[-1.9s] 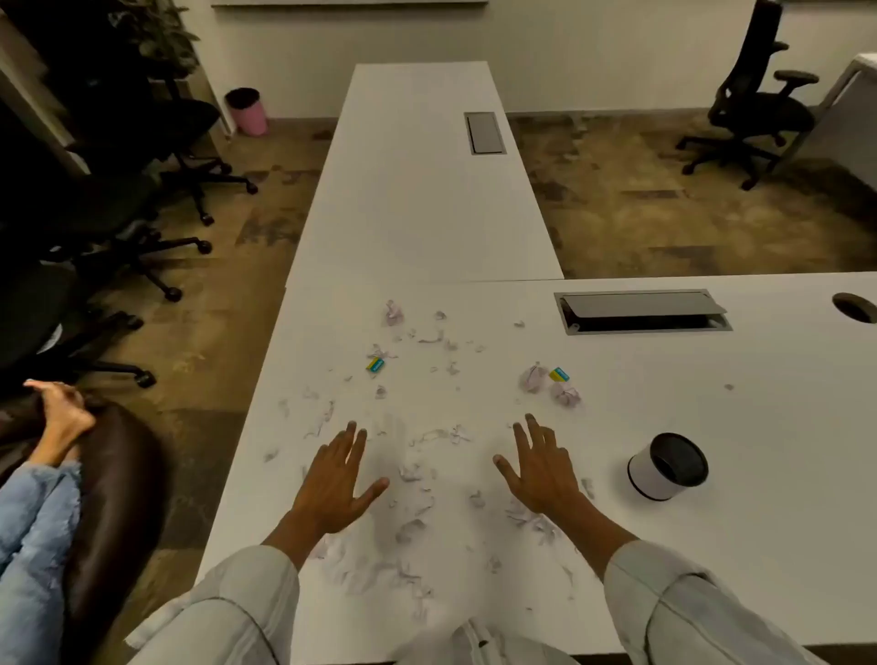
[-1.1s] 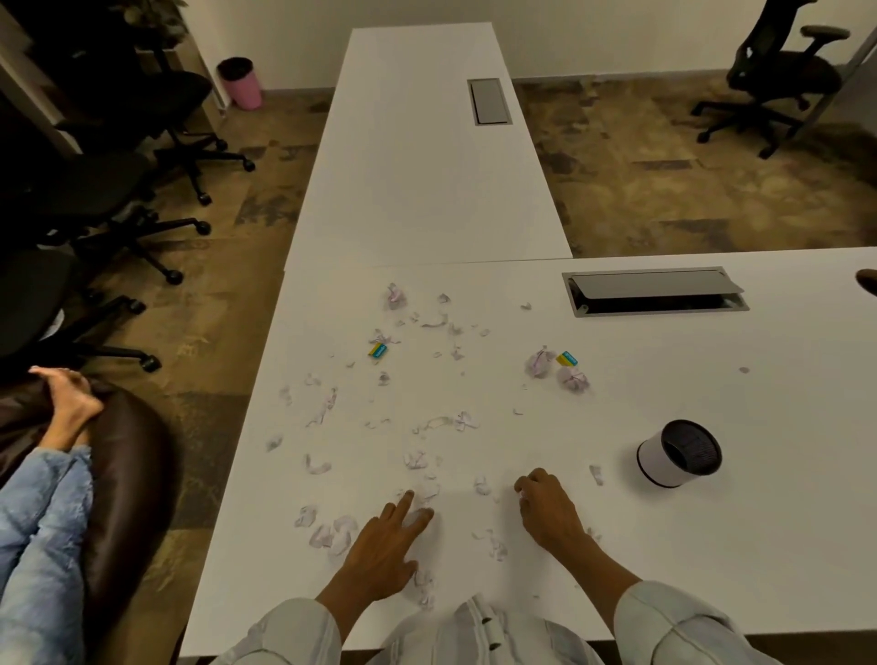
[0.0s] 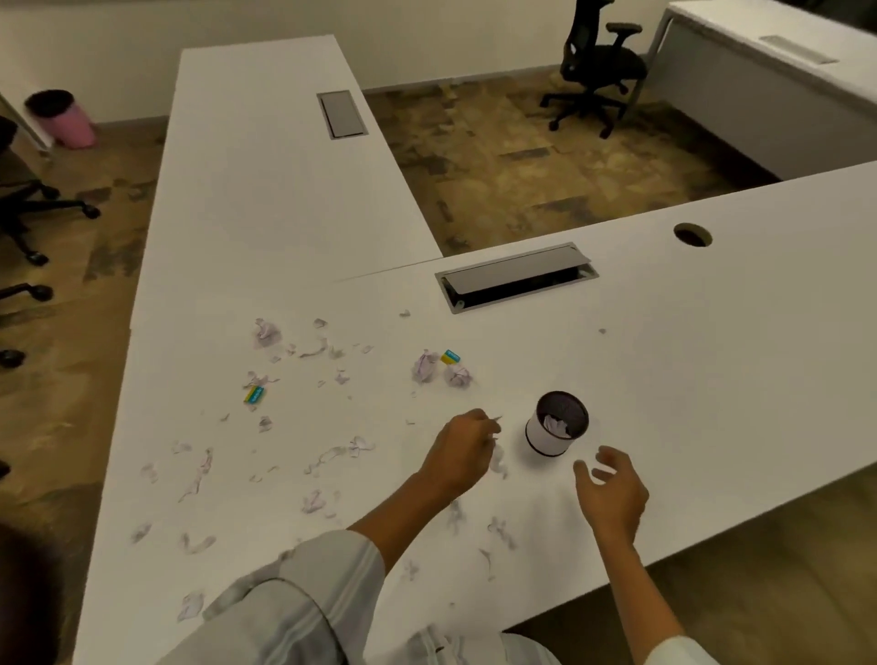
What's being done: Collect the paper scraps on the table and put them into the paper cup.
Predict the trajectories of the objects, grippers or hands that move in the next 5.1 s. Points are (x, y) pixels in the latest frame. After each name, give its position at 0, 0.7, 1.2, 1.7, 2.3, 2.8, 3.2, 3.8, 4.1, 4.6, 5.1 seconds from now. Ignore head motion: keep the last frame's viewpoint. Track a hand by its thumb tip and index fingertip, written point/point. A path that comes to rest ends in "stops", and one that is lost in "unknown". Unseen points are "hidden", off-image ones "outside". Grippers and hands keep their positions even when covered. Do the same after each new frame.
bunch of paper scraps: (221, 625) (221, 625) (221, 625) hidden hidden (468, 452) (577, 404) hidden hidden hidden hidden
small paper scraps: (455, 516) (455, 516) (455, 516) (499, 491) (559, 457) hidden hidden hidden hidden hidden hidden
small paper scraps: (410, 570) (410, 570) (410, 570) (410, 570) (410, 570) (410, 570) (410, 570) (410, 570) (410, 570) (410, 570) (466, 507)
left hand: (490, 435)/(495, 428) (512, 440)/(495, 397) (347, 578)/(308, 533) (293, 614)/(244, 574) (263, 618)/(266, 611) (455, 459)/(461, 460) (567, 411)/(571, 395) (409, 511)/(382, 467) (343, 623)/(296, 558) outside/(337, 602) outside/(321, 611)
right hand: (578, 462)/(600, 451) (568, 517)/(579, 503) (471, 563)/(491, 507) (426, 529)/(422, 506) (537, 454)/(541, 446) (594, 434)/(606, 421) (613, 515)/(624, 502) (494, 562)/(506, 519) (441, 590)/(443, 545) (392, 584)/(401, 529) (427, 632)/(396, 612)

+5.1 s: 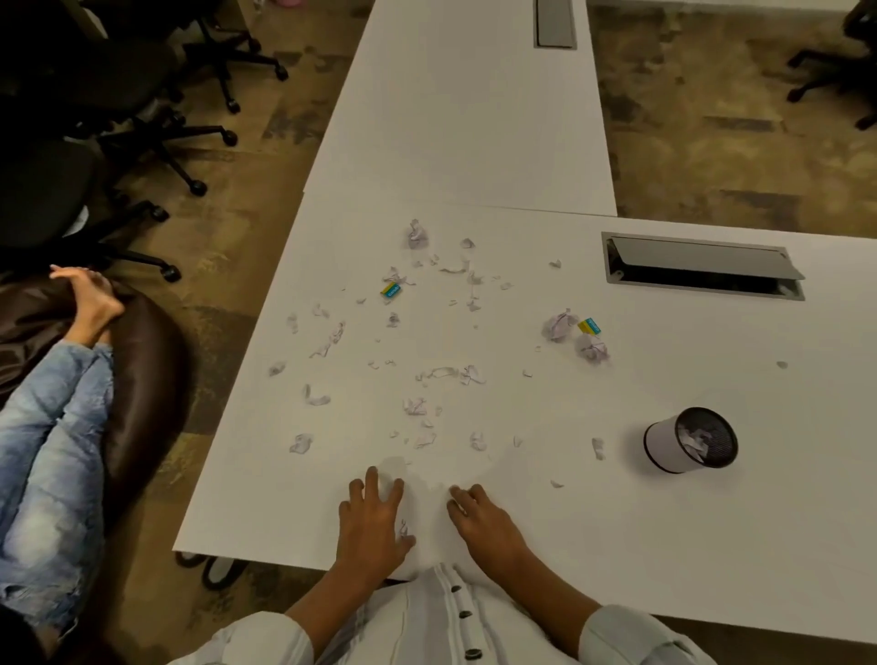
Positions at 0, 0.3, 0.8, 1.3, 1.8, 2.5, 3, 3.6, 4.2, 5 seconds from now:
small paper scraps: (551, 474) (602, 457) (696, 427) hidden hidden hidden hidden hidden hidden hidden
tiny paper scrap: (403, 529) (420, 513) (447, 486) (684, 420) hidden hidden hidden hidden hidden hidden
small paper strip: (598, 447) (598, 447) (598, 447) (598, 447) (598, 447) (651, 432) (699, 418) hidden hidden hidden
folded paper scrap: (300, 443) (300, 443) (300, 443) (300, 443) (300, 443) hidden hidden (475, 424) (653, 416) hidden
left hand: (415, 559)/(398, 500) (404, 523)/(405, 498) (447, 488)/(455, 491) (693, 421)/(692, 413) (541, 428)/(528, 400) (365, 473)/(332, 427) (313, 466)/(321, 452) (489, 433)/(494, 426) (615, 458)/(593, 394) (444, 433)/(455, 357)
right hand: (481, 564)/(461, 533) (491, 496)/(480, 491) (706, 427)/(707, 421) (734, 469)/(744, 453) (625, 493)/(630, 469) (569, 469)/(551, 458) (704, 417)/(705, 413) (555, 425)/(559, 412) (654, 414)/(661, 408) (568, 343)/(602, 312)

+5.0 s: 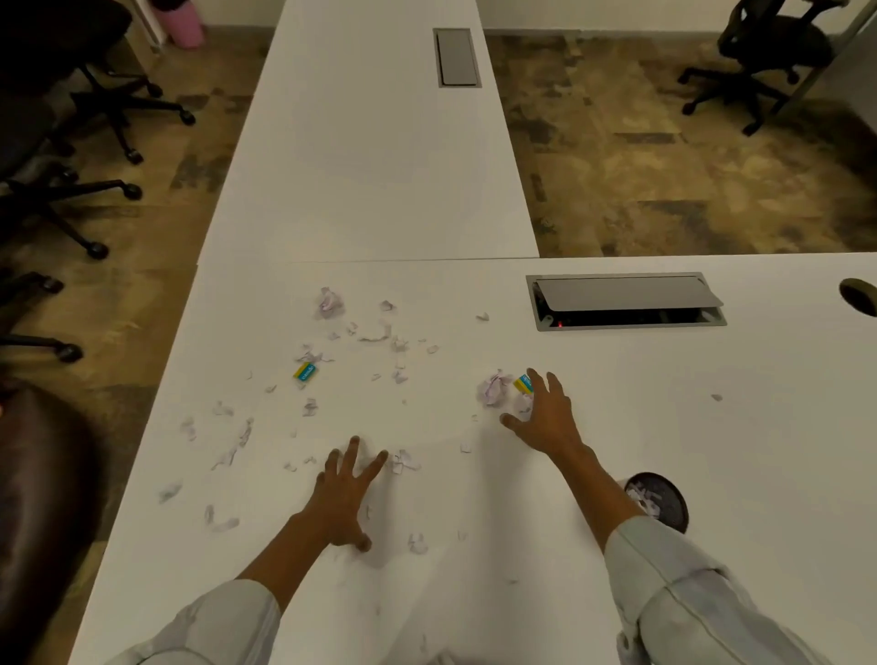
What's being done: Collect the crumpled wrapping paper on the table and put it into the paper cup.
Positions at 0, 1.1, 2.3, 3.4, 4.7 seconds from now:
crumpled wrapping paper with colorful piece: (507, 391) (608, 488) (649, 507) stops
left hand: (376, 544)/(380, 447) (463, 495)/(470, 500) (506, 519)/(494, 469) (297, 572)/(235, 516) (254, 555)/(269, 539)
right hand: (501, 415)/(533, 373) (602, 486)/(604, 497) (659, 488)/(679, 465) (413, 548)/(417, 514) (387, 537)/(376, 530)

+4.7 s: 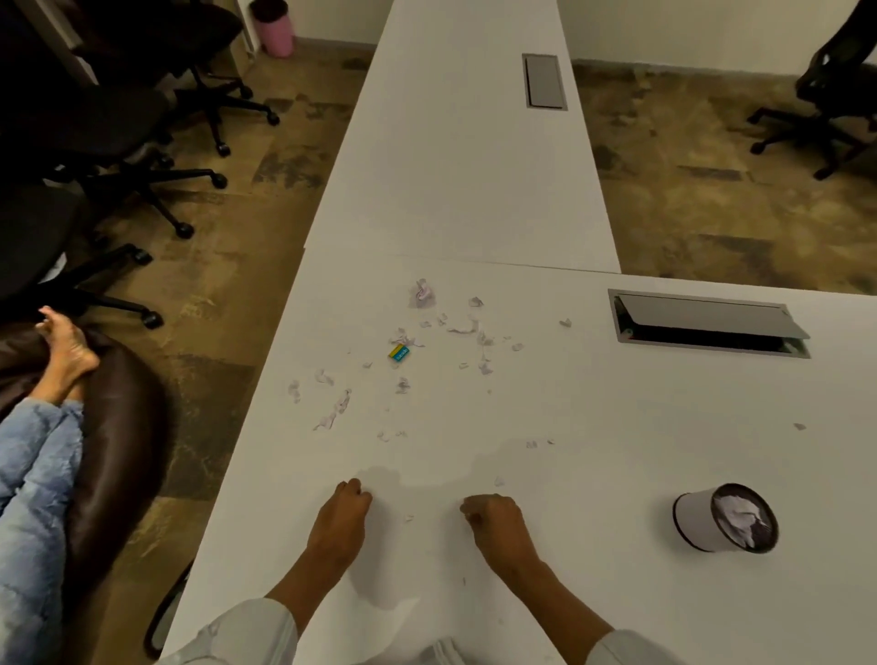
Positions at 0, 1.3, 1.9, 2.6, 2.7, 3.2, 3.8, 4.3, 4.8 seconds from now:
left hand: (353, 510)/(365, 498) (733, 469)/(750, 489) (461, 421)/(435, 410) (364, 390)/(324, 352) (355, 390)/(332, 359) (352, 387)/(355, 383) (542, 420)/(548, 418) (743, 507)/(759, 505) (615, 423)/(604, 383)
right hand: (476, 512)/(464, 504) (771, 514)/(765, 502) (634, 443)/(642, 428) (469, 357)/(493, 326) (470, 360)/(482, 333) (493, 375)/(480, 381) (665, 461)/(659, 455) (794, 530)/(785, 511) (716, 436)/(709, 424)

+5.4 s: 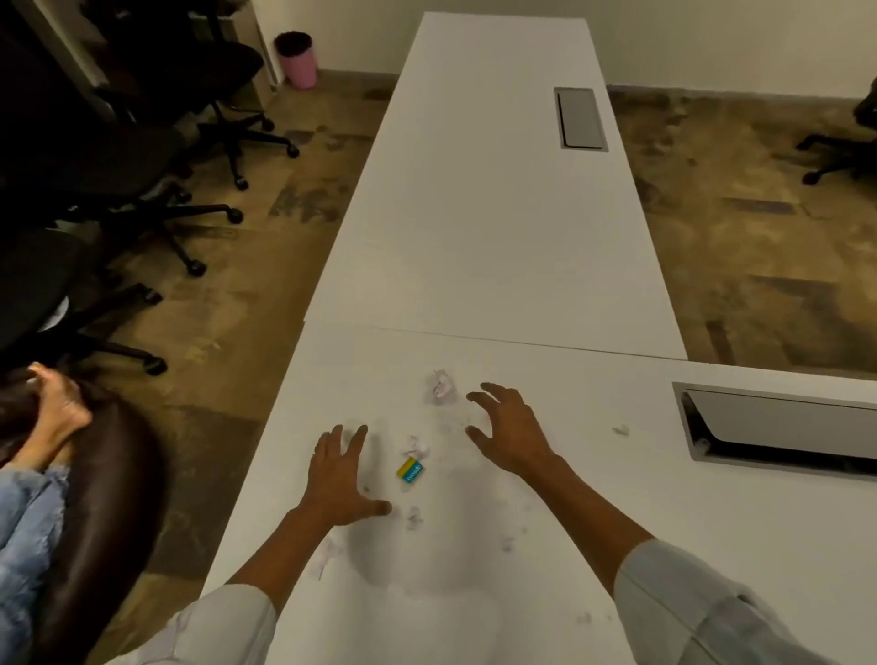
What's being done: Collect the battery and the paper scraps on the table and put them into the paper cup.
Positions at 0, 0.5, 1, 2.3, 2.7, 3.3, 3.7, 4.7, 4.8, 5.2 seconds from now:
yellow and blue battery: (410, 469) hidden hidden outside outside stops
crumpled paper ball: (440, 387) hidden hidden outside hidden hidden hidden hidden hidden hidden
left hand: (396, 503)/(360, 424) (421, 466)/(430, 434) (417, 532)/(433, 524) outside outside (550, 581)/(525, 484) (463, 462)/(439, 392) (501, 541)/(498, 495) (503, 573)/(501, 524) outside
right hand: (468, 428)/(472, 393) (430, 442)/(429, 408) (513, 534)/(506, 533) outside outside (678, 540)/(690, 488) (611, 448)/(639, 416) (503, 564)/(505, 509) (524, 586)/(518, 534) (572, 660)/(564, 649)

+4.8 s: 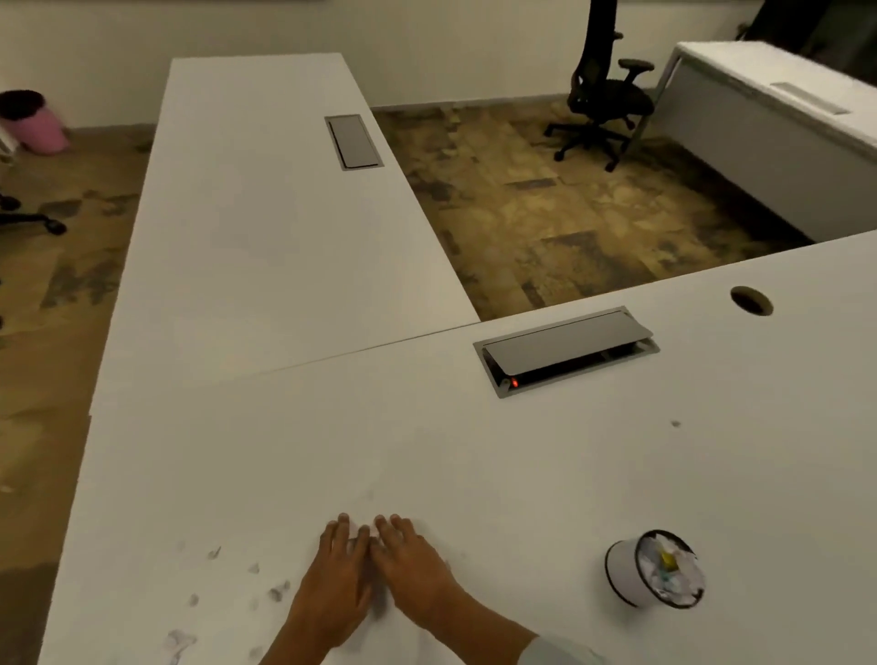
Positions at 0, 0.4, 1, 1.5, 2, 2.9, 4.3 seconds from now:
thin paper shreds: hidden hidden (644, 561) (673, 559) hidden hidden hidden
left hand: (370, 567)/(360, 525) outside/(407, 652) (617, 570)/(627, 571) (697, 574)/(697, 568) (704, 636)/(666, 545) (656, 591)/(621, 499) outside/(476, 601)
right hand: (391, 568)/(375, 526) (445, 608)/(440, 603) (679, 574)/(669, 565) (703, 561)/(702, 561) (694, 569)/(690, 569) (704, 459)/(686, 442) outside

